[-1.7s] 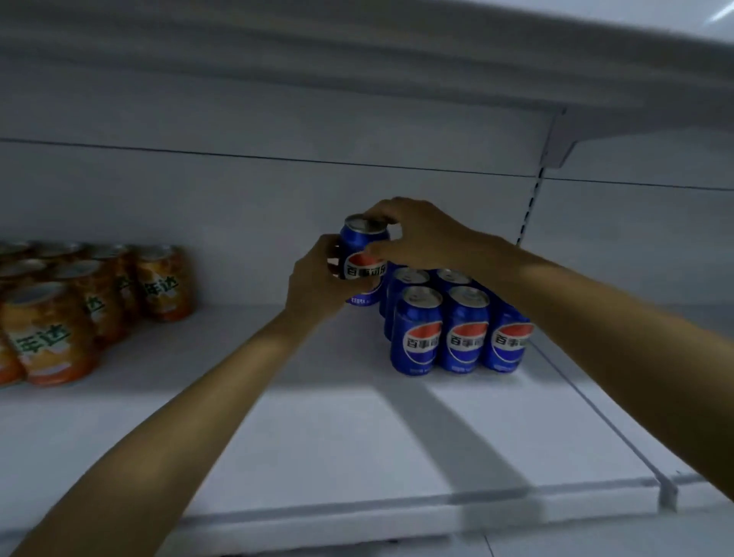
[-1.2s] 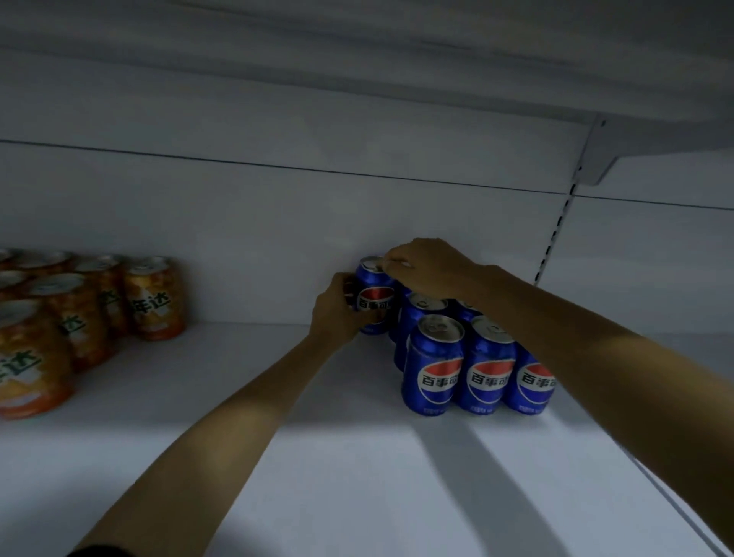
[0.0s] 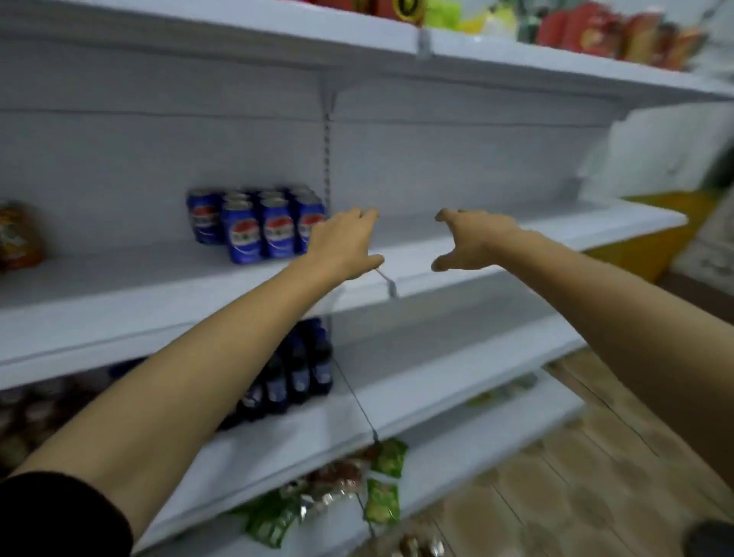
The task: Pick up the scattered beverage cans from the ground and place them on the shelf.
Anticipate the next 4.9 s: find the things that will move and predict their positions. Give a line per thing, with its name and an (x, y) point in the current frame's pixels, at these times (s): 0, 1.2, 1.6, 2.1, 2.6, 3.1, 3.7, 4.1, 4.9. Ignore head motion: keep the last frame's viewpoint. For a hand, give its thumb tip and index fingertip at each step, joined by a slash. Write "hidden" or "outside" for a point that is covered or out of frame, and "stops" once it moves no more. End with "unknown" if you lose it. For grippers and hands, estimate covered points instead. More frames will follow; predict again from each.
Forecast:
left hand: (382, 255)/(372, 213) outside outside outside outside outside unknown
right hand: (431, 263)/(439, 211) outside outside outside outside outside unknown

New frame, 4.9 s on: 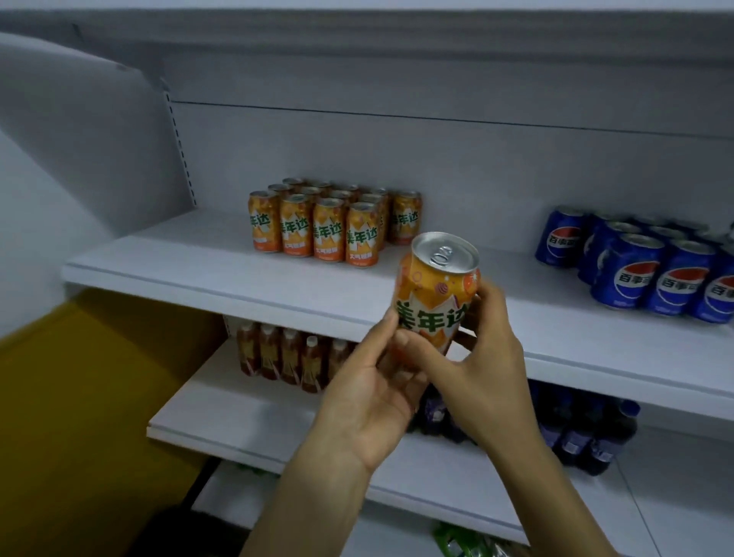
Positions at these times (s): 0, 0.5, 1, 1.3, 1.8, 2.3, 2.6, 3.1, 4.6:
orange Mirinda can: (435, 299) (412, 236) (402, 226) (400, 225) (403, 232) stops
left hand: (402, 313)/(429, 318) (379, 243)/(374, 189) (378, 236)/(381, 187) (380, 238)/(384, 190) (566, 377)/(579, 314) outside outside outside outside
right hand: (396, 337)/(446, 270) (398, 247)/(425, 226) (385, 239)/(412, 221) (378, 240)/(413, 216) (593, 400)/(661, 370) unknown

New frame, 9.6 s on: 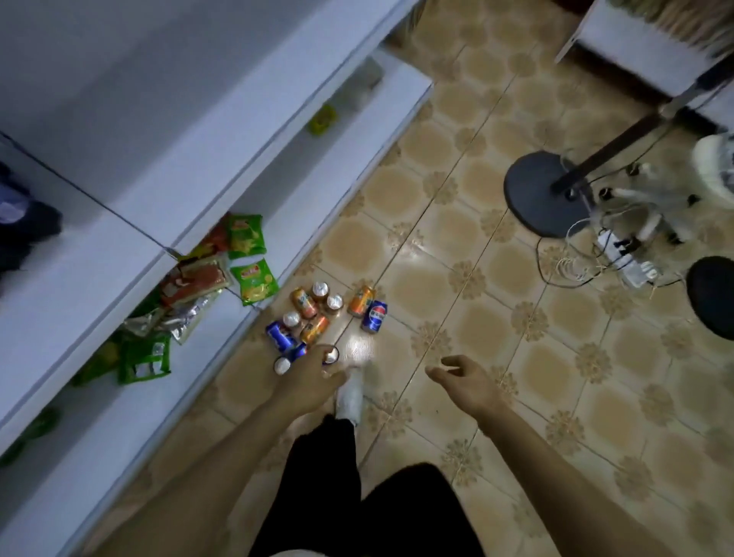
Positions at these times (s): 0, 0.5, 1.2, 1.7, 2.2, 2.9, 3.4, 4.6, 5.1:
orange Mirinda can: (361, 301) (361, 301) (367, 291) (426, 258) (434, 289) hidden hidden hidden hidden
left hand: (346, 375)/(336, 358) (356, 336)/(358, 336) (365, 298)/(367, 297) (411, 244)/(409, 259) (426, 290)/(410, 287) unknown
right hand: (426, 363)/(440, 361) (391, 313)/(397, 312) (375, 276)/(378, 281) (436, 241)/(441, 243) (417, 229)/(419, 251) unknown

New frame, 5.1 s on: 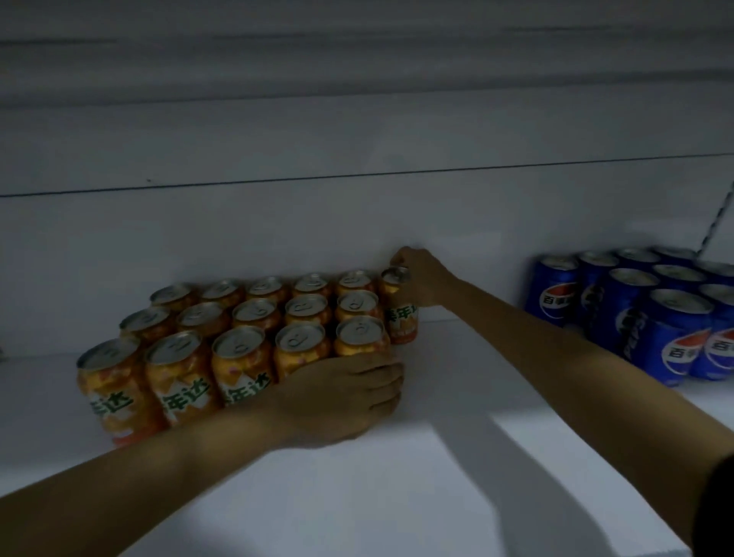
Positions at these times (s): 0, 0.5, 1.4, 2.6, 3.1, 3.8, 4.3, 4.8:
right hand: (383, 304)/(395, 269) (413, 322)/(428, 260) unknown

